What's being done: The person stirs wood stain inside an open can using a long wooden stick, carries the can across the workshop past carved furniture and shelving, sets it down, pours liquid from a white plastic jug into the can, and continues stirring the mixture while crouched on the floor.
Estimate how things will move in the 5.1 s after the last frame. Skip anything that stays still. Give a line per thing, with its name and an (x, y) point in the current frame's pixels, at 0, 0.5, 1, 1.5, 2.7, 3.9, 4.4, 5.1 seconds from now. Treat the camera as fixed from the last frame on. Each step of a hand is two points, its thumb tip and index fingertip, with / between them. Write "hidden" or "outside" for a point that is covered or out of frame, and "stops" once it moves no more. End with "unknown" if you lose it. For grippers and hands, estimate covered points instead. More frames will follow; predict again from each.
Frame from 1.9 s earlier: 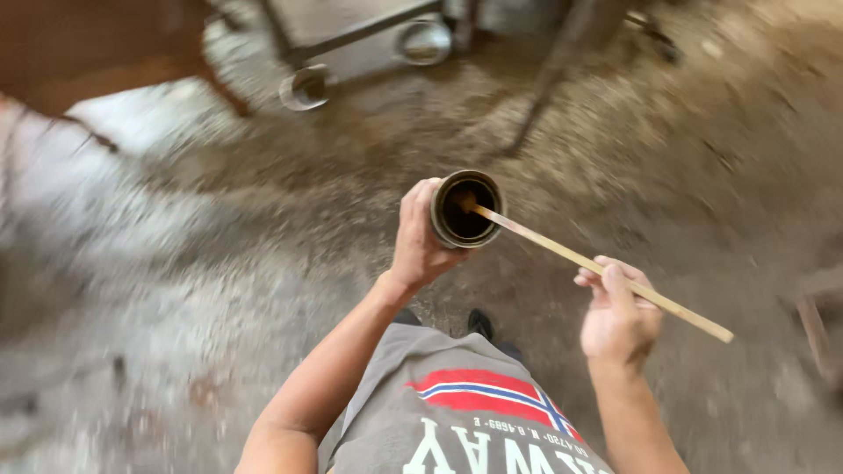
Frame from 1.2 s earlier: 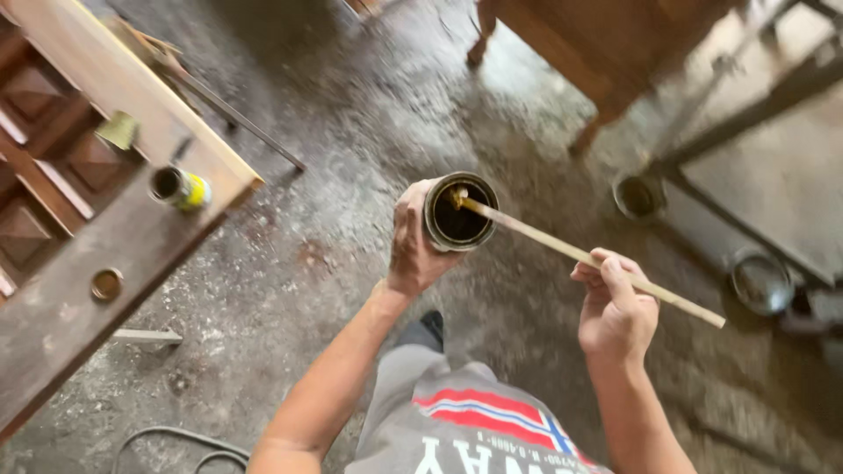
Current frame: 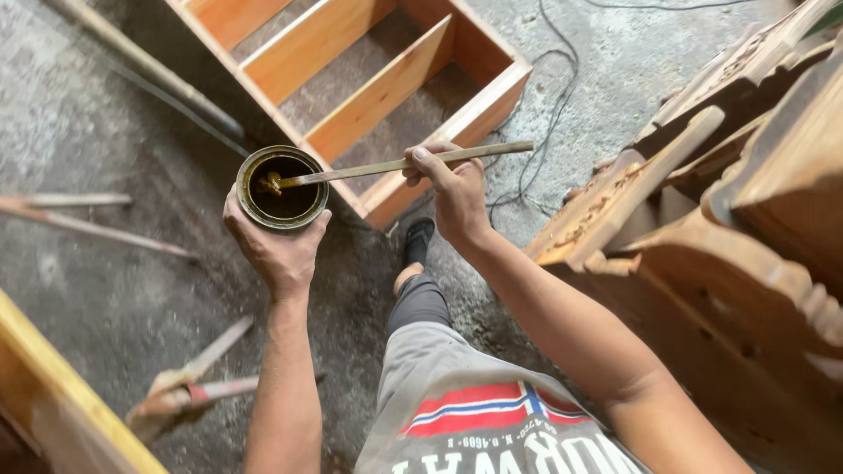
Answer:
large open stain can: (282, 188) outside outside outside outside outside outside outside
long wooden stirring stick: (402, 165) outside outside outside outside hidden outside outside
left hand: (333, 209)/(240, 185) (378, 24)/outside outside outside outside outside outside outside
right hand: (420, 153)/(411, 156) outside outside outside outside outside outside outside

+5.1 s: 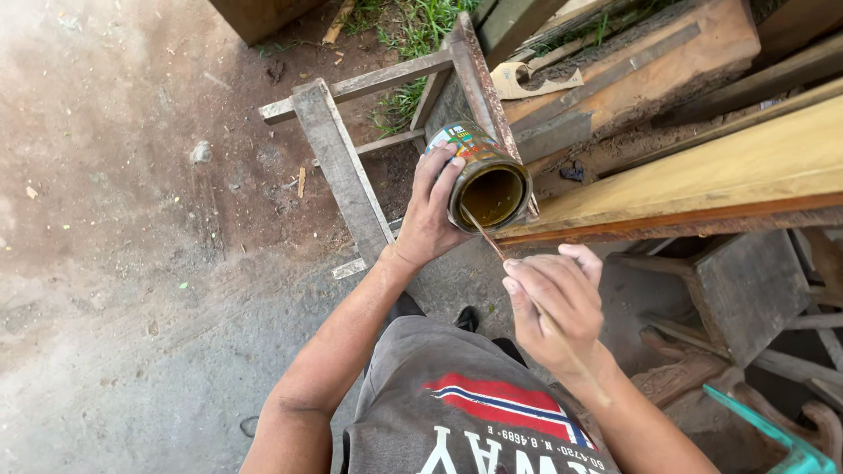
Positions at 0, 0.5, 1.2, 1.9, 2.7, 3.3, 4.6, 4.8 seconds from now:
large open stain can: (481, 182) (523, 199) (618, 298) outside outside outside outside outside
long wooden stirring stick: (533, 300) (572, 282) (659, 401) outside outside outside outside outside
left hand: (488, 225)/(460, 160) (519, 245)/(499, 166) (583, 330)/(617, 262) outside outside outside outside outside
right hand: (509, 276)/(510, 264) (563, 281)/(567, 272) (646, 395)/(659, 388) outside outside outside outside outside

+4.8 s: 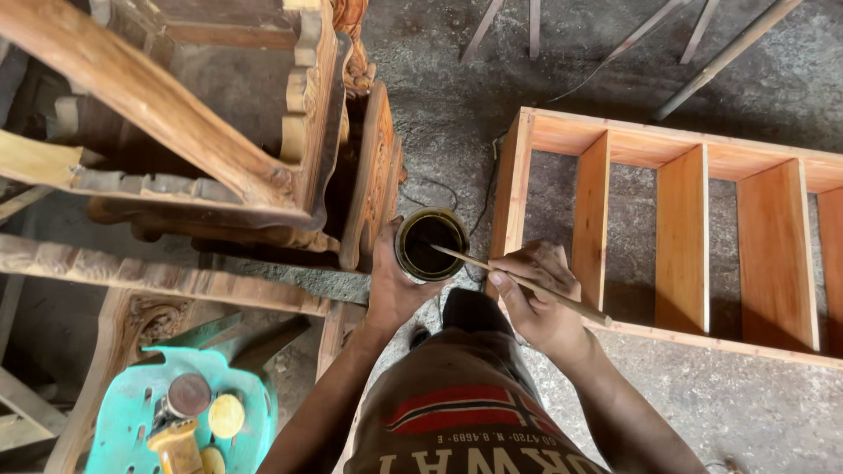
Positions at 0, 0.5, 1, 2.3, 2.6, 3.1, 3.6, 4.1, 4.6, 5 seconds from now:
large open stain can: (431, 246) (446, 119) outside outside outside outside outside outside outside outside
long wooden stirring stick: (519, 280) (541, 89) outside outside outside outside outside outside outside outside
left hand: (450, 278)/(396, 219) (461, 166)/(418, 111) (509, 4)/outside outside outside outside outside outside outside outside
right hand: (490, 275)/(493, 263) (522, 111)/(526, 100) outside outside outside outside outside outside outside outside

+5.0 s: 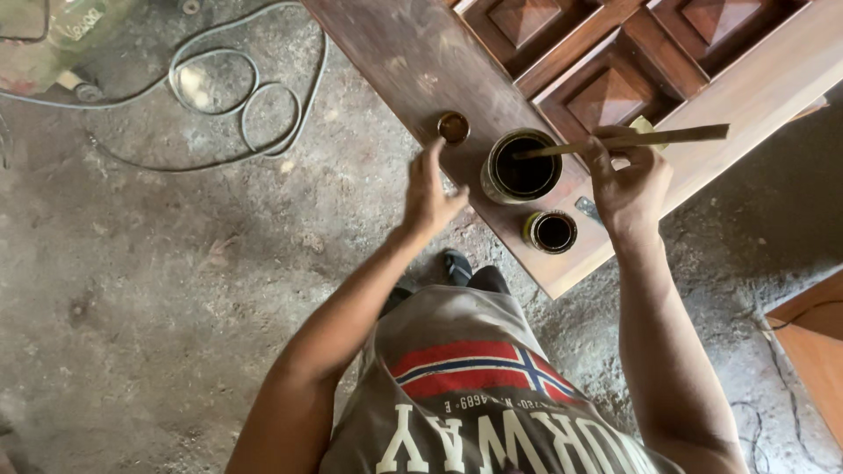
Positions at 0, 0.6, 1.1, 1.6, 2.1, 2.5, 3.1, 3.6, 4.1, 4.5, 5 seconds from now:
large open stain can: (522, 167) (522, 167) (522, 167) (522, 167) (522, 167) (524, 166) (527, 148) (529, 155) (497, 160) stops
long wooden stirring stick: (619, 142) (618, 168) (618, 168) (618, 168) (618, 168) (626, 177) (680, 287) (723, 277) (706, 254) (692, 247) (684, 248)
small yellow-green labeled tin: (549, 232) (549, 232) (549, 232) (549, 232) (549, 232) (549, 232) (549, 232) (549, 232) (549, 232) (549, 232) (523, 243)
left hand: (472, 185)/(437, 130) (455, 151)/(482, 86) (452, 150)/(474, 88) (491, 208)/(469, 142) (465, 203)/(441, 145) (531, 206)/(492, 132) (525, 192)/(527, 138) (538, 196)/(533, 125) (511, 196)/(480, 128) (507, 261)/(500, 209) (516, 269)/(515, 214)
right hand: (591, 139)/(598, 133) (604, 206)/(633, 186) (623, 245)/(641, 228) (624, 231)/(643, 214) (616, 226)/(631, 210) (579, 192)/(605, 168) (625, 253)/(625, 246) (655, 247)/(657, 236) (647, 235)/(652, 225) stops

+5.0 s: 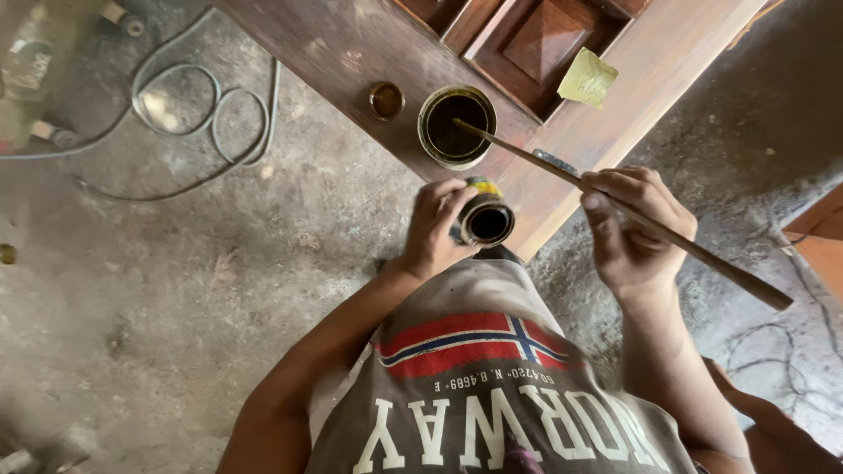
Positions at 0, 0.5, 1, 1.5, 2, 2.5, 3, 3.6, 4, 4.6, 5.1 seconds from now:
long wooden stirring stick: (616, 207) (668, 206) (596, 256) (588, 183) (622, 157) (532, 119) (486, 71) (481, 77) (489, 60) (555, 122) (639, 185)
small yellow-green labeled tin: (483, 216) (412, 115) (436, 105) (426, 103) (428, 125) (365, 131) (411, 200) (475, 188) stops
small round metal lid: (385, 100) (385, 100) (385, 100) (385, 100) (385, 100) (385, 100) (385, 100) (385, 100) (379, 94) (370, 83) (359, 71)
left hand: (490, 241)/(470, 187) (415, 141)/(378, 83) (429, 127)/(406, 75) (421, 130)/(412, 70) (421, 152)/(413, 86) (383, 158)/(341, 106) (431, 228)/(416, 175) (475, 215)/(466, 169) (381, 94)/(379, 32) (384, 98)/(389, 37) (375, 79)/(357, 65)
right hand: (589, 192)/(595, 178) (702, 219)/(704, 202) (546, 215)/(552, 207) (563, 167)/(556, 160) (636, 148)/(627, 149) (500, 113)/(503, 113) (456, 75)/(457, 82) (458, 75)/(463, 86) (460, 60)/(472, 71) (521, 107)/(532, 103) (660, 175)/(648, 186)

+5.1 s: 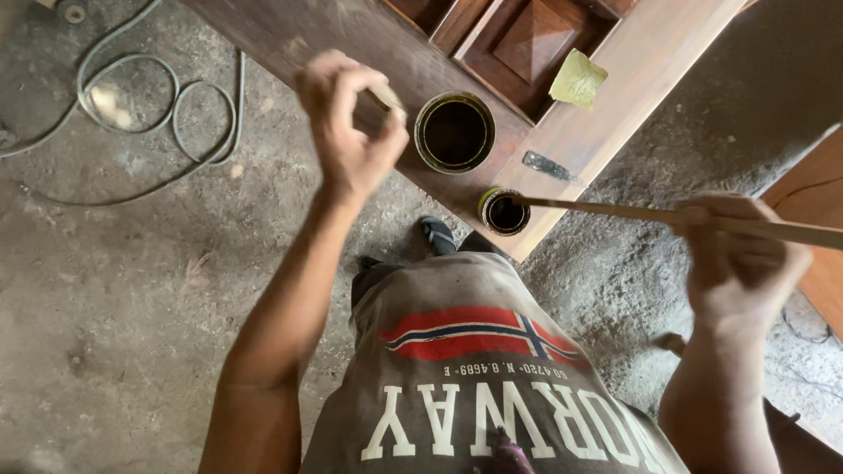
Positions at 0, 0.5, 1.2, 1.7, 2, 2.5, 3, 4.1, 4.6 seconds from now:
large open stain can: (454, 133) (454, 133) (454, 133) (454, 133) (454, 133) (454, 125) (475, 103) outside outside
long wooden stirring stick: (678, 217) (624, 196) (649, 113) (559, 69) (542, 86) (538, 88) (528, 119) outside outside
small yellow-green labeled tin: (504, 211) (504, 211) (504, 211) (504, 211) (504, 211) (480, 219) (205, 318) outside outside
small round metal lid: (382, 96) (435, 130) (367, 180) (498, 206) (501, 205) (484, 214) (231, 300) outside outside
left hand: (397, 103)/(381, 90) (440, 147)/(419, 136) (372, 209)/(349, 201) (490, 227)/(484, 210) (500, 249)/(495, 211) (483, 233)/(482, 197) (266, 290)/(189, 300) outside outside
right hand: (699, 208)/(685, 217) (590, 188)/(586, 195) (674, 101)/(659, 107) (530, 68)/(533, 96) (513, 87)/(512, 88) (448, 147)/(491, 67) (475, 102)/(482, 69) outside outside

